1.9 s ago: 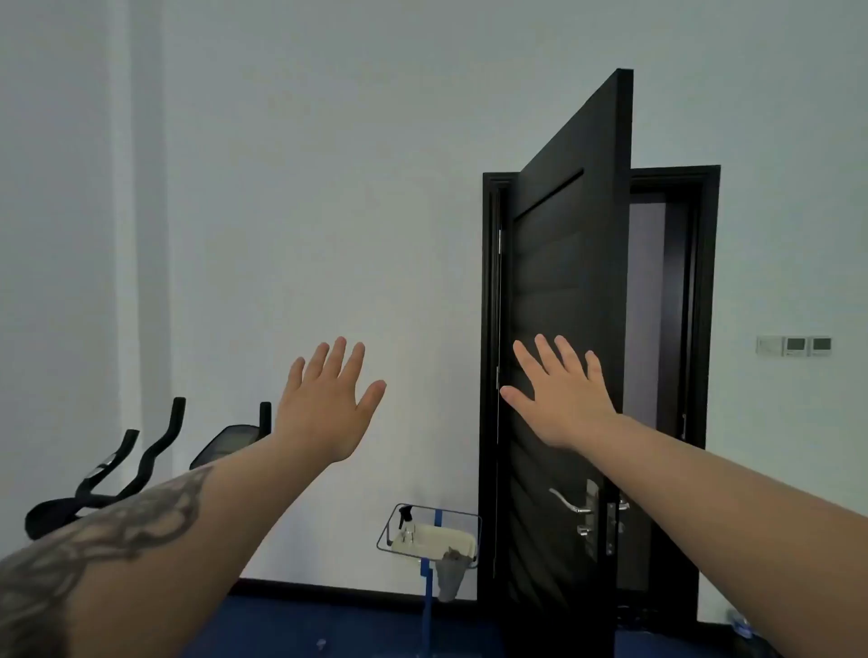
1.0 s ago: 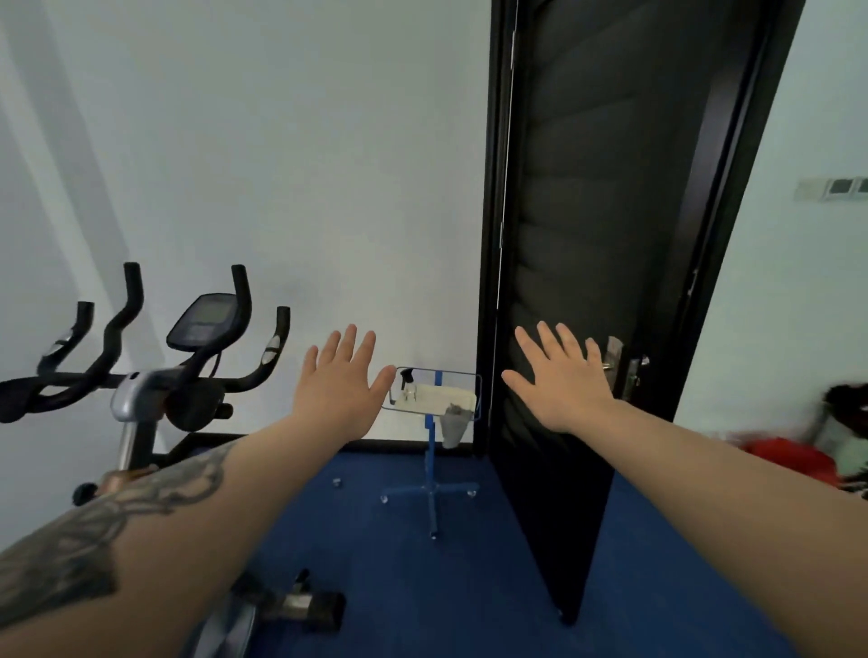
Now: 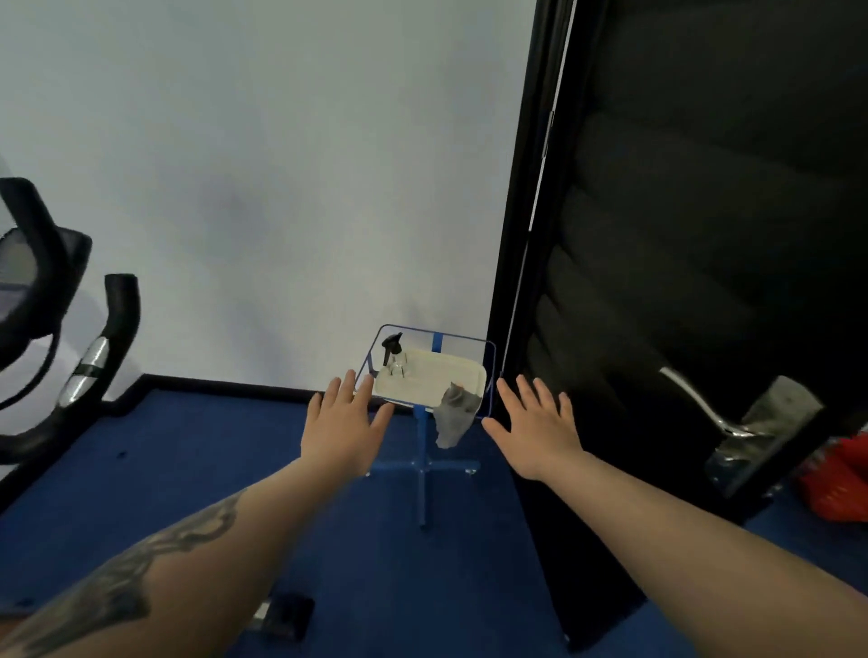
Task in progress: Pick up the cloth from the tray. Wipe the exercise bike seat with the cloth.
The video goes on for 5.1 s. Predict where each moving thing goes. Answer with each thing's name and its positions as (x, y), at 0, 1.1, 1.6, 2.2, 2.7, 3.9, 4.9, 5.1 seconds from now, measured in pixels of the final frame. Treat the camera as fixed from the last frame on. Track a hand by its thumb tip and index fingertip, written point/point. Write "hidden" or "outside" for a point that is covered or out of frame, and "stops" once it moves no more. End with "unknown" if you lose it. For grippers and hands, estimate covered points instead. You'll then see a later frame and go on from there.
grey cloth: (454, 414) (454, 414) (455, 414) (443, 372) (409, 313) outside hidden hidden
left hand: (387, 400)/(367, 367) (430, 392)/(422, 384) (428, 401)/(418, 395) (400, 349)/(391, 340) (297, 290)/(285, 273) unknown
right hand: (486, 411)/(503, 372) (454, 410)/(460, 396) (456, 414)/(462, 421) (447, 350)/(452, 358) (410, 279)/(415, 290) outside unknown

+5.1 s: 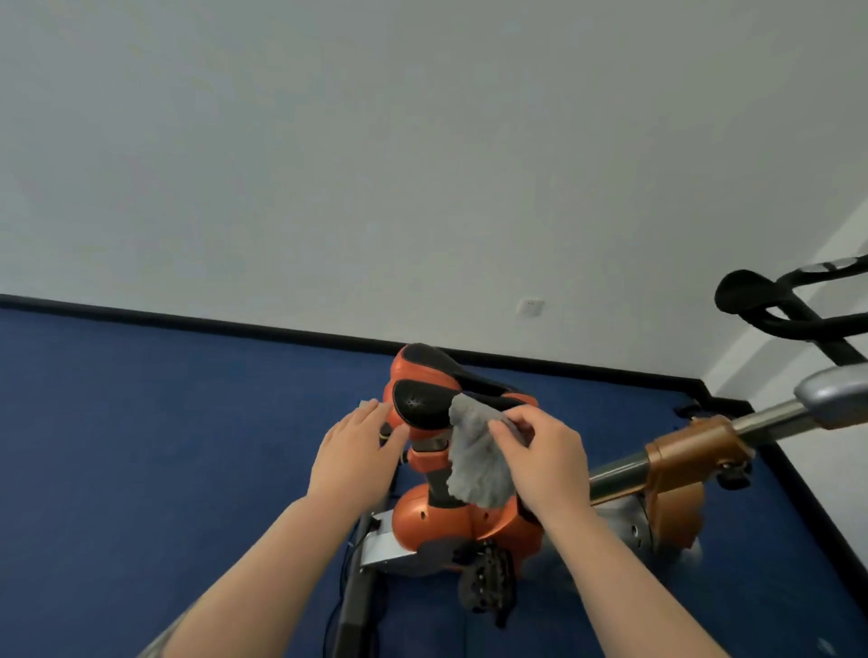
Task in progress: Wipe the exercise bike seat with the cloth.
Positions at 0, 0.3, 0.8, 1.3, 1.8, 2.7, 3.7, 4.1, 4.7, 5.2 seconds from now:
grey cloth: (477, 453) (451, 369) (429, 388) (450, 388) (454, 386) (494, 392) (495, 380) (470, 362) (434, 349) (430, 347)
left hand: (406, 424)/(406, 405) (392, 389)/(380, 371) (366, 391)/(368, 371) (386, 386)/(379, 369) (406, 385)/(400, 361) (434, 373)/(409, 350) (426, 380)/(408, 359) (425, 380)/(407, 359) (414, 372)/(395, 358) (409, 375)/(394, 359)
right hand: (492, 420)/(493, 427) (460, 374)/(466, 369) (393, 419)/(393, 386) (431, 415)/(423, 389) (430, 421)/(422, 388) (486, 407)/(480, 389) (494, 382)/(489, 385) (468, 357)/(467, 351) (436, 362)/(426, 333) (430, 341)/(417, 337)

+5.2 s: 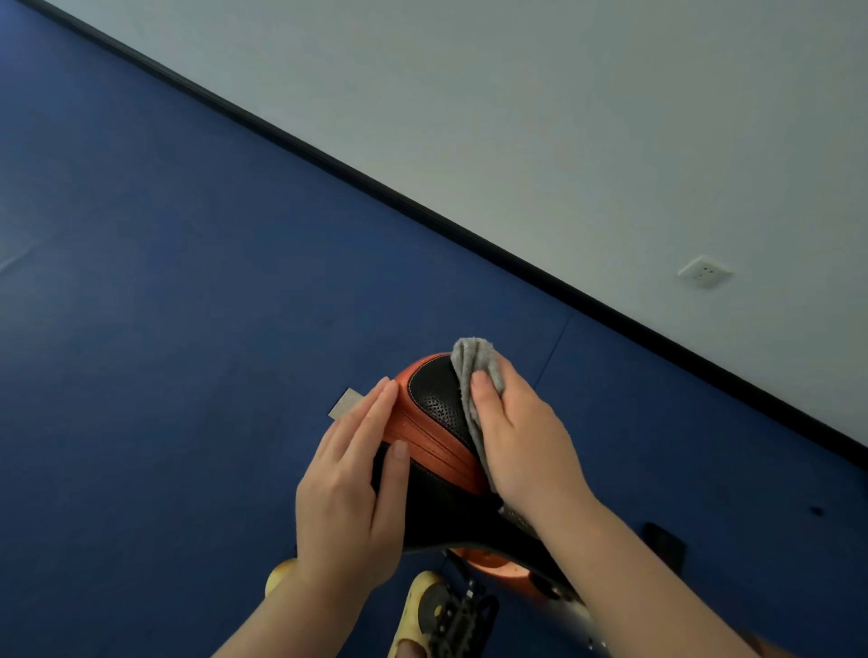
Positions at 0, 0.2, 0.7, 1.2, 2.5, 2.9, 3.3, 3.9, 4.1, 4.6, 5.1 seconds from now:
grey cloth: (475, 380) (455, 421) (462, 412) (412, 397) (516, 418) (546, 476) (539, 484) (581, 510) (605, 513) (609, 555) (511, 531)
left hand: (397, 439)/(393, 381) (398, 438)/(394, 380) (399, 447)/(387, 389) (388, 484)/(366, 421) (420, 458)/(444, 354) (476, 432)/(513, 386) (523, 433)/(528, 424) (501, 449)/(521, 450) (505, 422)/(520, 436) (494, 425)/(519, 438) (500, 418)/(525, 437)
right hand: (479, 370)/(466, 339) (456, 440)/(443, 372) (456, 433)/(450, 362) (407, 443)/(366, 384) (522, 407)/(524, 409) (557, 474)/(544, 503) (551, 494)/(551, 486) (581, 510)/(574, 507) (623, 523)/(622, 516) (594, 537)/(647, 612) (498, 507)/(548, 571)

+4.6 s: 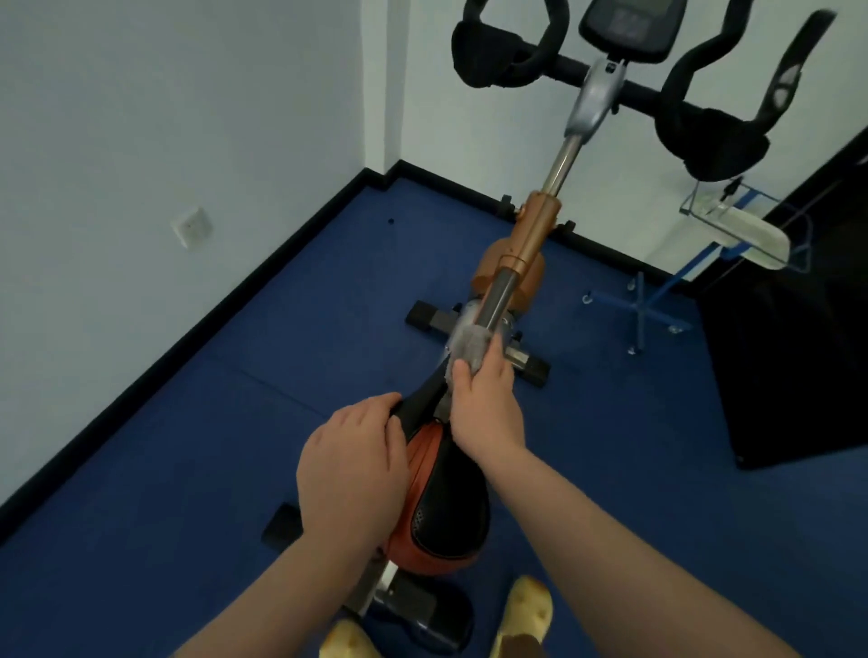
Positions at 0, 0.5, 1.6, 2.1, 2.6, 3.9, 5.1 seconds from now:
grey cloth: (469, 346) (465, 410) (458, 505) (449, 508) (395, 520) (435, 506) (452, 371)
left hand: (390, 421)/(397, 402) (386, 415)/(397, 396) (388, 419)/(403, 390) (399, 425)/(426, 385) (392, 415)/(425, 386) (403, 412)/(428, 387) (367, 400)/(389, 400)
right hand: (462, 354)/(495, 330) (454, 419)/(484, 386) (425, 535)/(487, 488) (393, 497)/(454, 474) (340, 528)/(413, 483) (474, 472)/(490, 481) (456, 321)/(468, 327)

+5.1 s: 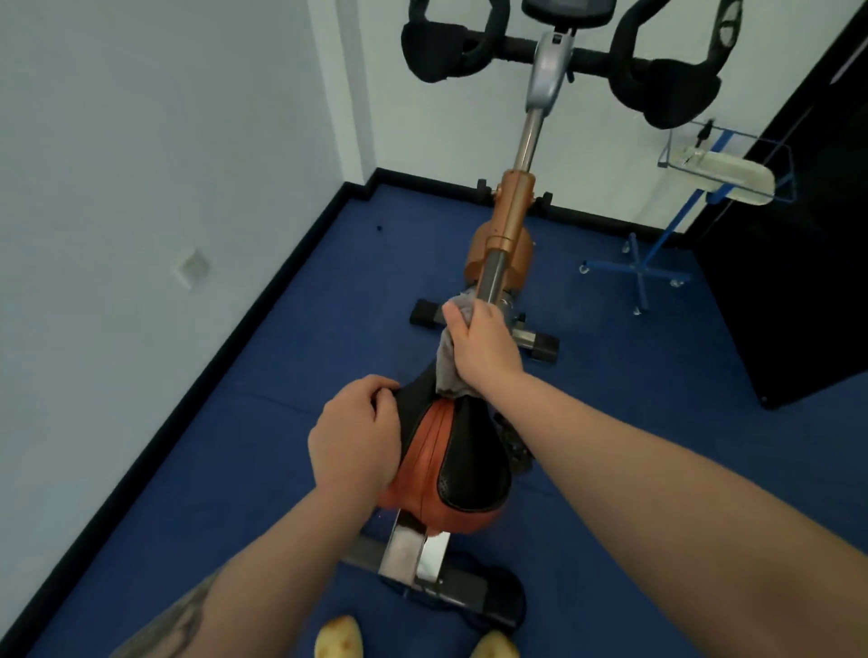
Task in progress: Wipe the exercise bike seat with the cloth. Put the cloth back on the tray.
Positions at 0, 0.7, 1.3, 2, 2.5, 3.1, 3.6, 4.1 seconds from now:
grey cloth: (454, 350) (445, 465) (828, 574) outside outside outside outside (770, 147)
left hand: (378, 387)/(399, 384) (384, 414)/(392, 392) (651, 413)/(659, 396) outside outside outside (808, 87)/(799, 87) (733, 130)/(728, 134)
right hand: (449, 303)/(463, 308) (418, 483)/(434, 421) (809, 526)/(811, 511) outside outside outside outside/(867, 99) (768, 137)/(768, 143)

